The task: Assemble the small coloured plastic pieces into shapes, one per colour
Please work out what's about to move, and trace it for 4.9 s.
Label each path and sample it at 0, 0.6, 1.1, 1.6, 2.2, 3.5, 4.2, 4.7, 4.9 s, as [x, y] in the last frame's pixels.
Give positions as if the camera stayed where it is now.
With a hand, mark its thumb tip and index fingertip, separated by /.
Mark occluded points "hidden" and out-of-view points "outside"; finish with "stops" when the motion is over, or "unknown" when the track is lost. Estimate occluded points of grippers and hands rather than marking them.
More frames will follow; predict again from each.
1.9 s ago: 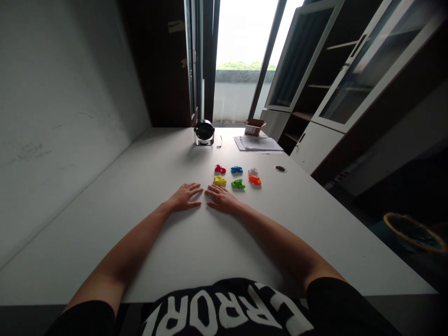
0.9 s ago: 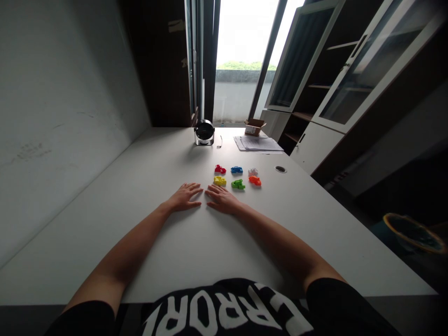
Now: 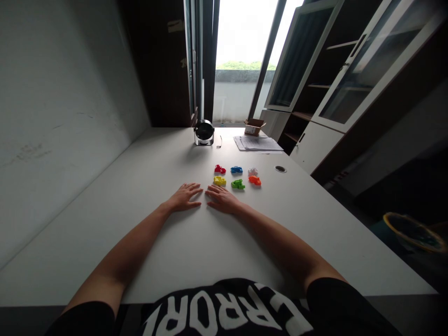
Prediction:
blue plastic pieces: [237, 170] [237, 170] [237, 170] [237, 170] [235, 168] [232, 168] [232, 168] [225, 170] [218, 172]
green plastic pieces: [238, 185] [238, 185] [238, 185] [232, 183] [234, 182] [233, 179] [233, 179] [226, 181] [217, 182]
orange plastic pieces: [255, 180] [255, 180] hidden hidden hidden [236, 178] [236, 178] [229, 182] [221, 183]
left hand: [201, 204]/[204, 190] [201, 204]/[204, 190] [214, 191]/[213, 172] [221, 184]/[220, 167] [222, 183]/[222, 169] [235, 186]/[234, 168] [236, 185]/[234, 167] [225, 184]/[227, 172] [215, 183]/[217, 172]
right hand: [209, 205]/[205, 192] [231, 177]/[227, 177] [241, 175]/[245, 170] [234, 175]/[235, 173] [235, 175]/[235, 172] [236, 170]/[237, 162] [236, 169]/[233, 164] [228, 169]/[228, 167] [220, 168]/[220, 166]

